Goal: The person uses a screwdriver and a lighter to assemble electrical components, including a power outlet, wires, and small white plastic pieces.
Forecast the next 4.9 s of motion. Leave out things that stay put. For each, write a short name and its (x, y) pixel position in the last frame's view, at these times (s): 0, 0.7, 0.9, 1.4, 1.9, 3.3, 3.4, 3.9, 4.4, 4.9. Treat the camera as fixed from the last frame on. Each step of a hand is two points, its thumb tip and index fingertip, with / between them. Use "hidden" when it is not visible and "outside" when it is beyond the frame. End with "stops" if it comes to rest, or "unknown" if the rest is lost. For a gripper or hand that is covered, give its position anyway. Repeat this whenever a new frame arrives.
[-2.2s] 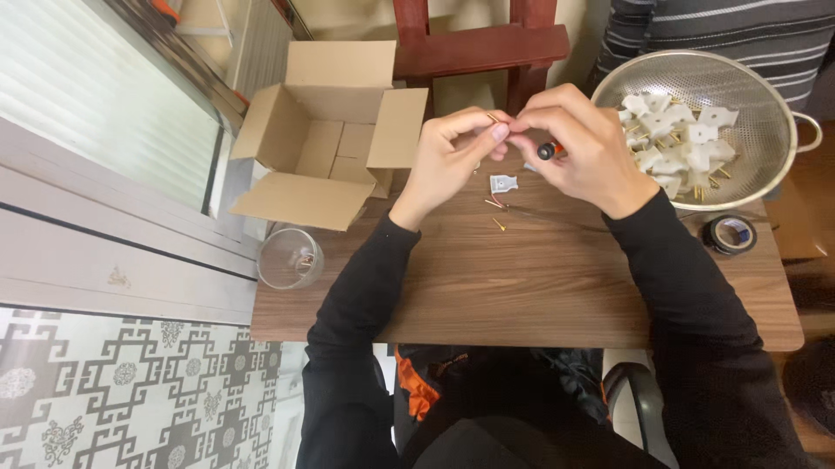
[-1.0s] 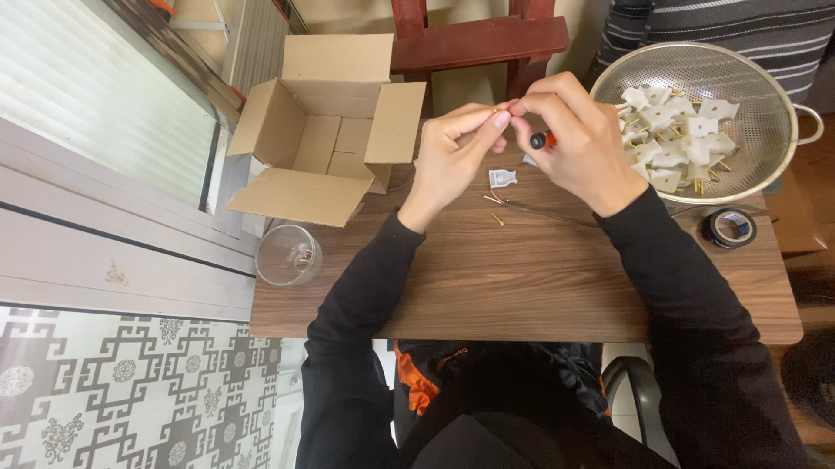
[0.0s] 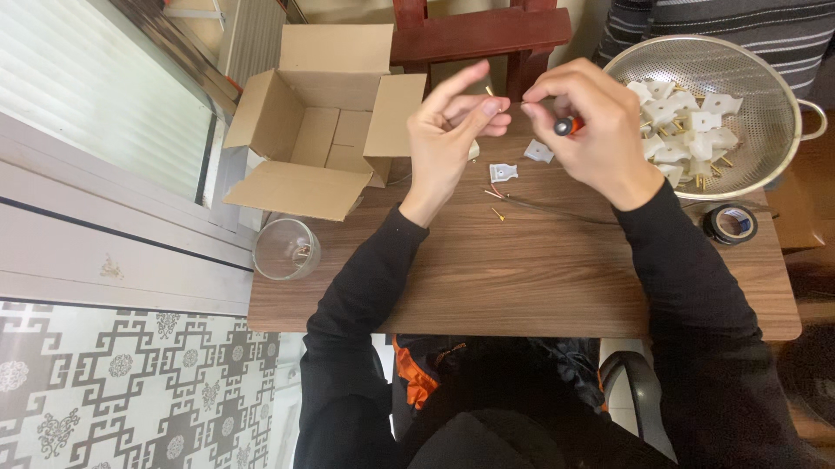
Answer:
orange and black screwdriver: (569, 126) (561, 136) (558, 136) (559, 135) (561, 129) (568, 126) (569, 125) (572, 118) (560, 140) (555, 153)
brass plug pin: (492, 94) (503, 104) (503, 104) (503, 104) (505, 102) (505, 108) (505, 108) (506, 108) stops
left hand: (496, 106)/(485, 65) (502, 114)/(502, 87) (504, 116)/(504, 95) (502, 117)/(500, 103) (503, 114)/(503, 100) (502, 115)/(502, 96) (501, 116)/(501, 95) (502, 115)/(502, 96) (508, 119)/(507, 98) (508, 119)/(509, 99)
right hand: (528, 98)/(530, 101) (516, 111)/(518, 110) (513, 115)/(516, 111) (513, 116)/(514, 115) (510, 114)/(516, 114) (515, 109)/(517, 113) (513, 109)/(516, 112) (512, 109)/(516, 109) (512, 118)/(521, 112) (532, 115)/(522, 118)

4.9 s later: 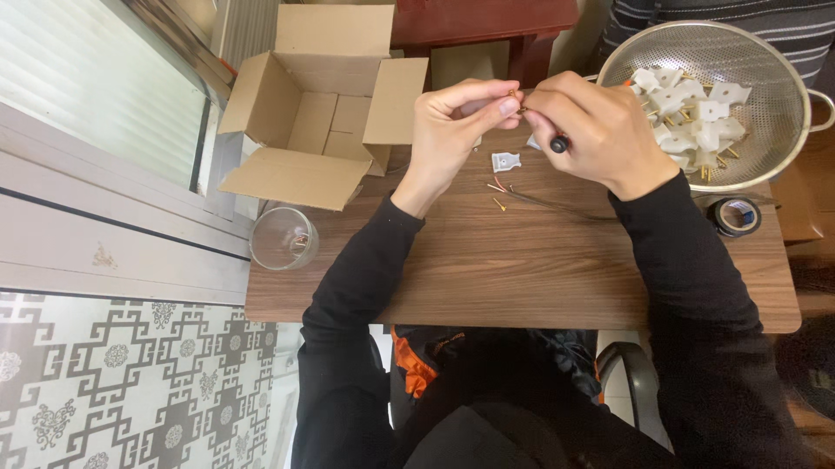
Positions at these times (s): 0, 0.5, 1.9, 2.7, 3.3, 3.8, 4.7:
right hand: (539, 102)/(529, 105) (533, 103)/(528, 115) (528, 103)/(524, 105) (529, 108)/(531, 114) (530, 101)/(532, 116) (528, 104)/(538, 119) (528, 105)/(531, 108)

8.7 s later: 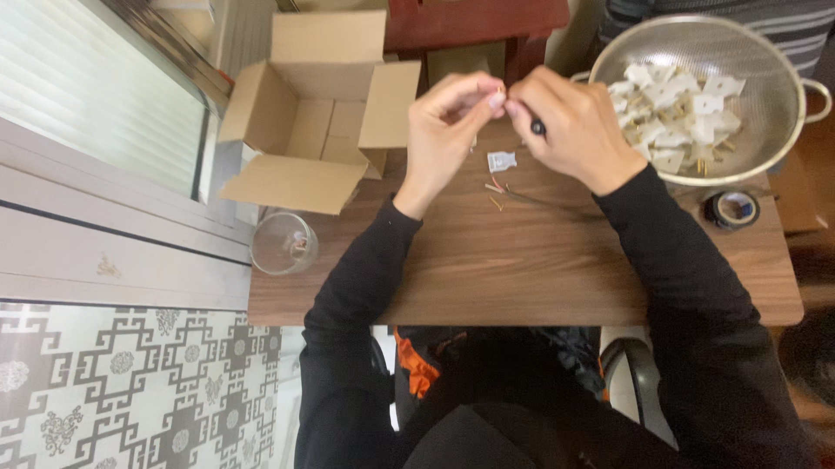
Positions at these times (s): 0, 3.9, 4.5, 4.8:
orange and black screwdriver: (539, 126) (560, 103) (494, 175) (513, 155)
white plug shell half, hollow with ribs: (501, 160) (489, 143) (453, 153) (454, 148)
left hand: (501, 101)/(502, 84) (490, 142)/(490, 140) (445, 150)/(451, 134) (443, 149)/(443, 132)
right hand: (514, 97)/(524, 106) (540, 109)/(545, 108) (471, 178)/(467, 184) (484, 162)/(484, 162)

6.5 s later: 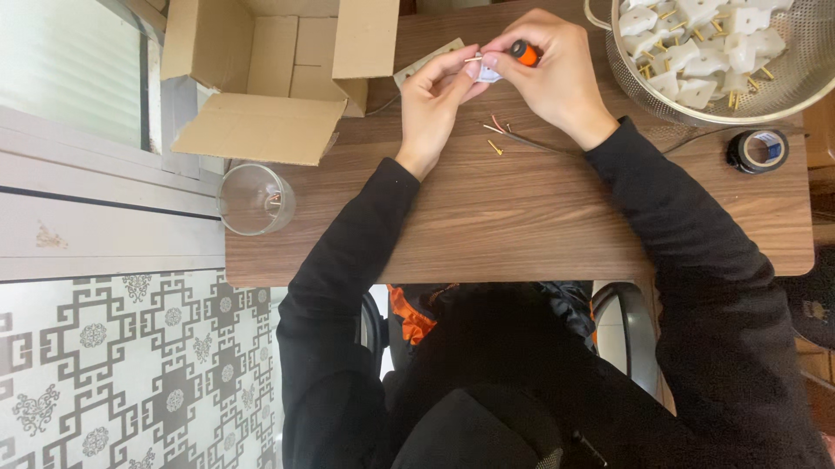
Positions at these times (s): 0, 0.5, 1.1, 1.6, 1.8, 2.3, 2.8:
orange and black screwdriver: (527, 53) (524, 66) (520, 85) (562, 30) (572, 90) (540, 57) (542, 63)
brass plug pin: (474, 59) (489, 74) (486, 84) (478, 92) (474, 94) (475, 95) (497, 94)
white plug shell half, hollow with ribs: (488, 69) (499, 87) (500, 91) (506, 95) stops
white plug shell half with centre hole: (545, 66) (545, 66) (545, 66) (545, 66) (539, 69) (525, 75) (525, 78)
left hand: (475, 68)/(478, 48) (488, 85)/(490, 70) (483, 88)/(489, 79) (473, 95)/(479, 89) (468, 97)/(473, 91) (469, 96)/(468, 97) (492, 96)/(492, 100)
right hand: (483, 55)/(487, 52) (498, 75)/(495, 67) (498, 109)/(499, 84) (555, 38)/(546, 30) (553, 70)/(551, 62) (542, 66)/(533, 58) (537, 83)/(536, 64)

